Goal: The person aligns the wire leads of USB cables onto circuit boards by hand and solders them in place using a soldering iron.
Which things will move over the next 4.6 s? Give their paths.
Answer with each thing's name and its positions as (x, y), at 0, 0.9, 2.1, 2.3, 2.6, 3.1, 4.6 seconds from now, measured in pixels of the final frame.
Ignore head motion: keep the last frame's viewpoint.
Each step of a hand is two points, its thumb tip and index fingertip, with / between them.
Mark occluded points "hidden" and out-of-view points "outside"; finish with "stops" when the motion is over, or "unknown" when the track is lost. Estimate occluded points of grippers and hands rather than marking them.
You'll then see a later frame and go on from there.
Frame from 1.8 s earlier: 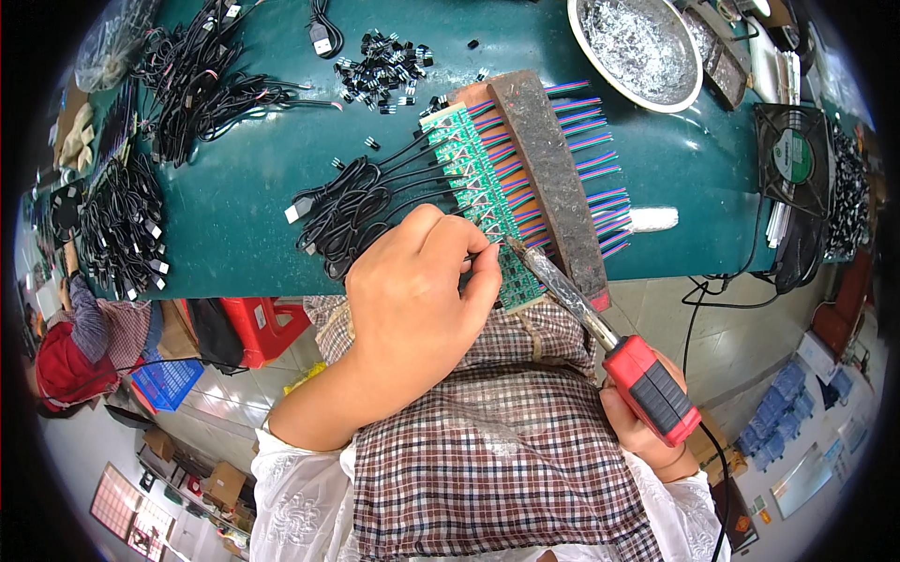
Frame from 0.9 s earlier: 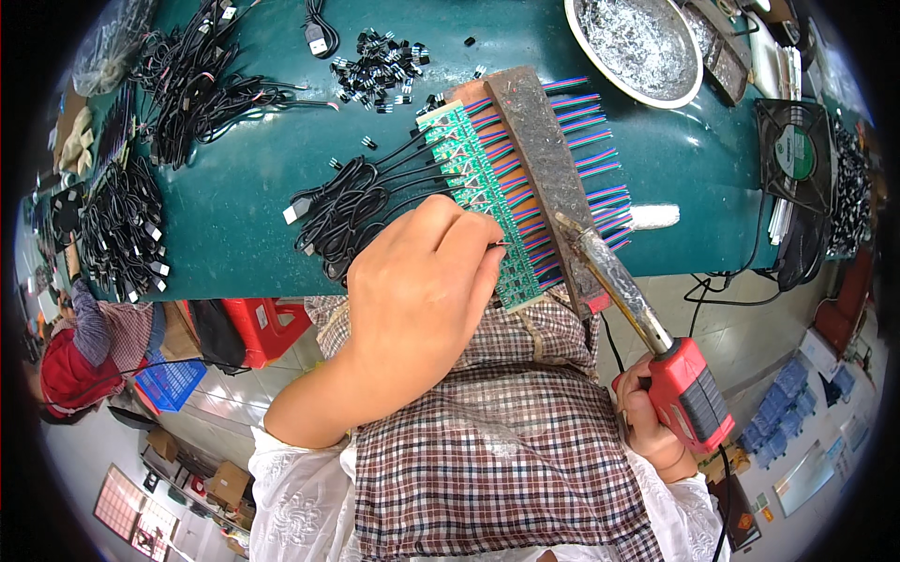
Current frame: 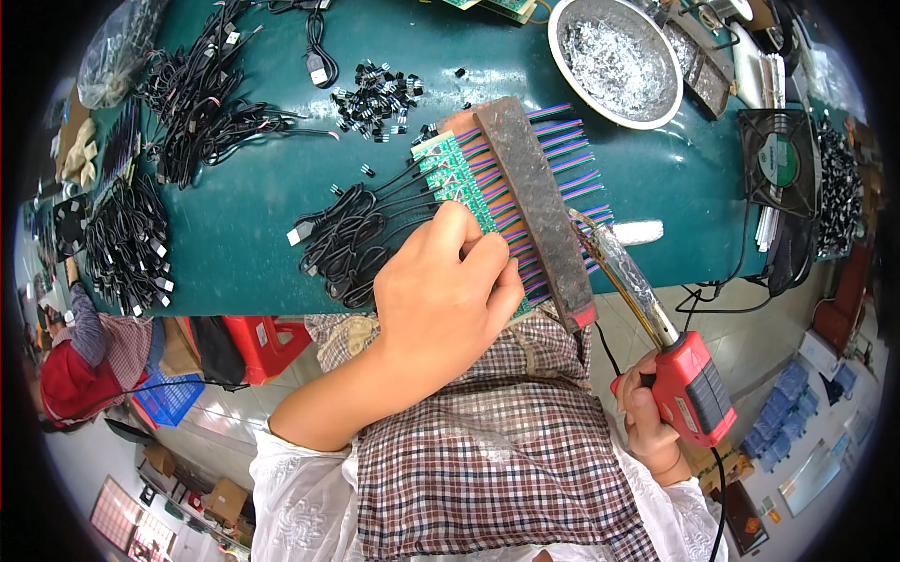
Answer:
red soldering gun: (674, 347) (613, 373) (651, 357) (655, 355) (657, 354) (664, 346) (647, 359)
black USB cable: hidden (466, 283) (432, 300) stops
black USB cable: hidden hidden (265, 128) (313, 133) (235, 143) (275, 297) (487, 279)
left hand: (501, 268)/(491, 269) (480, 273)/(471, 273) (304, 188)/(299, 178) (304, 153)/(303, 136) (265, 108)/(257, 97) (316, 222)/(319, 215) (476, 291)/(475, 285)
right hand: (626, 391)/(633, 369) (597, 410)/(604, 393) (610, 407)/(617, 386) (612, 404)/(617, 387) (612, 404)/(617, 389) (604, 396)/(608, 386) (602, 409)/(607, 396)

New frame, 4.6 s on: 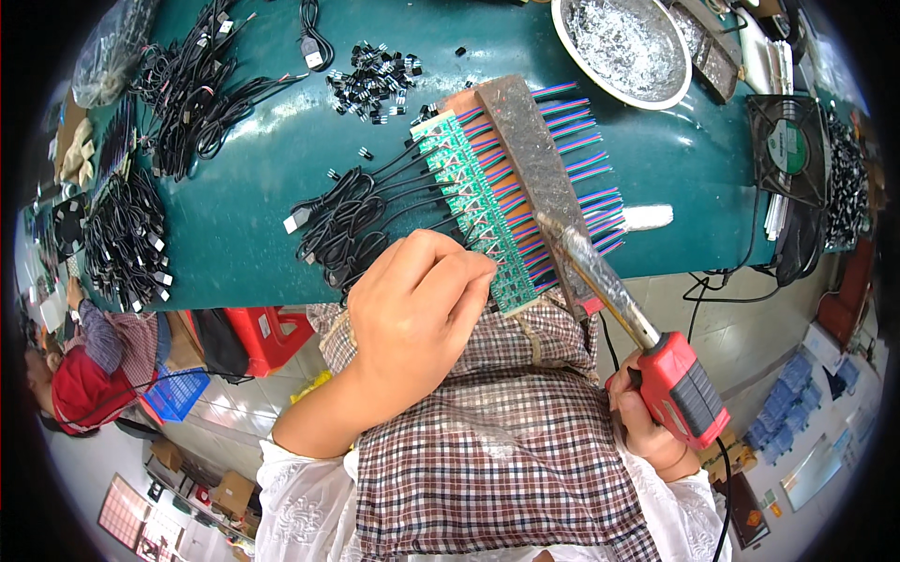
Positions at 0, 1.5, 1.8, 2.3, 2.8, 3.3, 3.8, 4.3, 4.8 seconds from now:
red soldering gun: (655, 348) (644, 367) (636, 365) (628, 364) (651, 362) (666, 348) (673, 348) (640, 265) (648, 257)
black USB cable: (492, 264) (499, 261) (503, 262) (505, 264) (443, 285) (369, 310) stops
black USB cable: hidden hidden hidden (228, 118) (228, 118) (252, 88) (210, 134) (479, 341) (498, 351)
left hand: (480, 277)/(479, 271) (482, 273)/(479, 269) (487, 270)/(480, 269) (486, 273)/(477, 272) (480, 269)/(481, 268) (272, 111)/(264, 105) (163, 96)/(163, 82) (508, 337)/(506, 326) (521, 347)/(518, 335)
right hand: (609, 399)/(615, 386) (607, 416)/(615, 391) (602, 418)/(612, 391) (603, 415)/(612, 390) (611, 415)/(617, 393) (623, 395)/(627, 387) (624, 392)/(627, 388) (556, 351)/(574, 317) (539, 348)/(582, 296)

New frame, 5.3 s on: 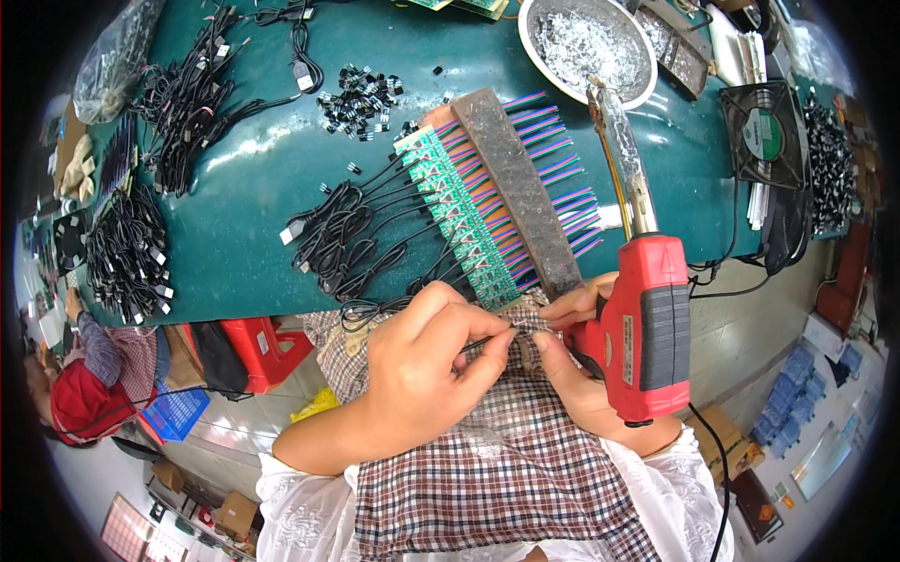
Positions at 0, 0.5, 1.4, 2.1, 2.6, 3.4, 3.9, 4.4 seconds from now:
red soldering gun: (647, 253) (682, 249) (649, 254) (623, 367) (612, 366) (626, 374) (617, 374) (634, 376)
black USB cable: (475, 346) (482, 359) (477, 345) (460, 295) (460, 294) (465, 291) (473, 292) hidden
left hand: (501, 337)/(496, 326) (520, 350)/(508, 339) (510, 341)/(501, 328) (469, 289)/(462, 285) (468, 288)/(461, 286) (471, 284)/(464, 282) stops
right hand: (529, 335)/(573, 284) (550, 337)/(609, 292) (539, 344)/(564, 314) (593, 399)/(612, 374) (591, 394)/(607, 380) (600, 402)/(615, 382) (593, 402)/(609, 385) (600, 406)/(618, 391)

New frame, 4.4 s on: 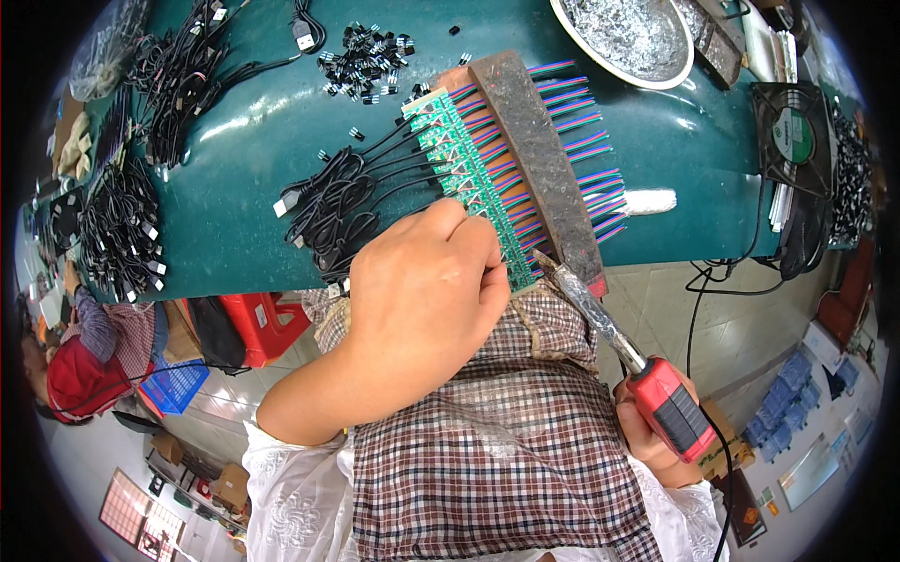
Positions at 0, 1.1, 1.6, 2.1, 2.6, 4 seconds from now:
red soldering gun: (644, 372) (677, 342) (683, 335) (692, 327) (662, 240) (656, 267)
black USB cable: (242, 72) (242, 72) (266, 82) (238, 234) (486, 335) (470, 332)
left hand: (483, 266)/(479, 265) (313, 163)/(339, 157) (285, 86)/(289, 67) (236, 120)/(238, 116) (517, 335)/(511, 323) (510, 318)/(496, 317)
right hand: (607, 401)/(628, 387) (625, 383)/(633, 376) (631, 379)/(638, 370) (629, 369)/(636, 360) (546, 348)/(578, 302) (557, 333)/(599, 291)

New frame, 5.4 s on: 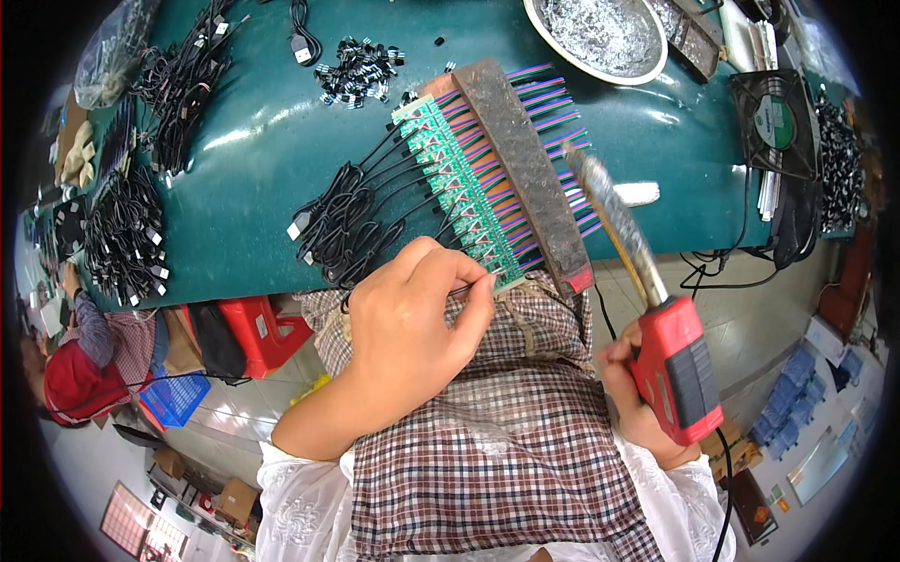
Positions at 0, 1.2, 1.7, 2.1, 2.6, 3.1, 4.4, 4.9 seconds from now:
red soldering gun: (664, 312) (632, 363) (628, 370) (620, 369) (647, 368) (671, 345) (613, 278) (702, 254)
black USB cable: (461, 291) hidden (467, 280) (472, 280) (471, 280) (400, 286) stops
black USB cable: hidden hidden hidden hidden hidden hidden (461, 337) (485, 366)
right hand: (589, 379)/(609, 356) (597, 399)/(618, 381) (597, 401)/(618, 380) (595, 400)/(616, 382) (606, 408)/(623, 391) (625, 385)/(631, 379) (522, 331)/(582, 287) (554, 370)/(622, 301)

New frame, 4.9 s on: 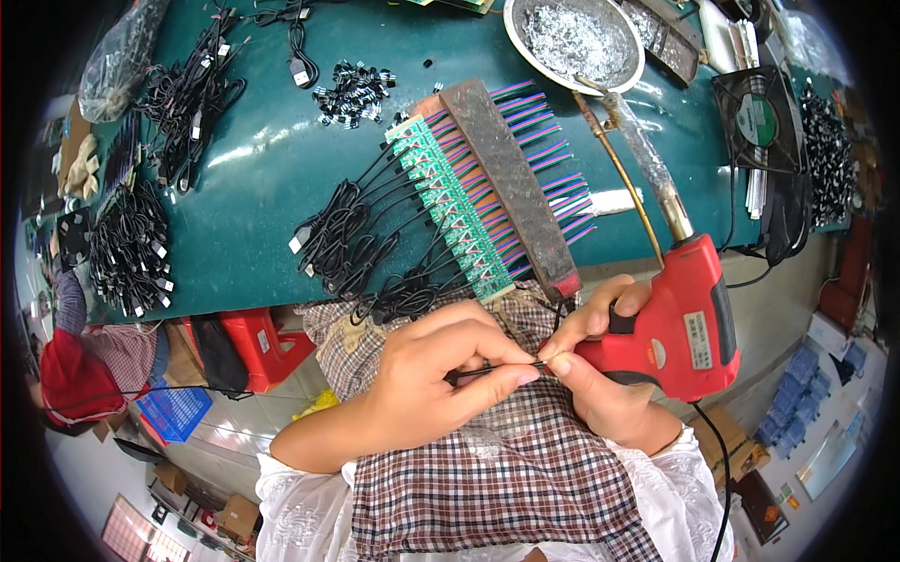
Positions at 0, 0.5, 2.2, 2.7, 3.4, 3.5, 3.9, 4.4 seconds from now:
red soldering gun: (685, 253) (682, 262) (616, 371) (639, 377) (666, 366) (668, 363) (668, 363) (635, 385)
black USB cable: (478, 371) (472, 342) (488, 290) (490, 290) (361, 312) (362, 312) (365, 311) (472, 307)
left hand: (524, 376)/(520, 360) (496, 337)/(486, 329) (480, 302)/(469, 310) (478, 300)/(471, 306) (494, 296)/(494, 289) (500, 297)/(493, 292) (498, 292)/(491, 292) (483, 300)/(473, 294)
right hand: (546, 372)/(609, 303) (558, 350)/(609, 302) (593, 405)/(610, 389) (608, 418)/(621, 395) (620, 414)/(620, 404) (620, 410)/(620, 400) (620, 408)/(622, 397) (607, 417)/(618, 396)

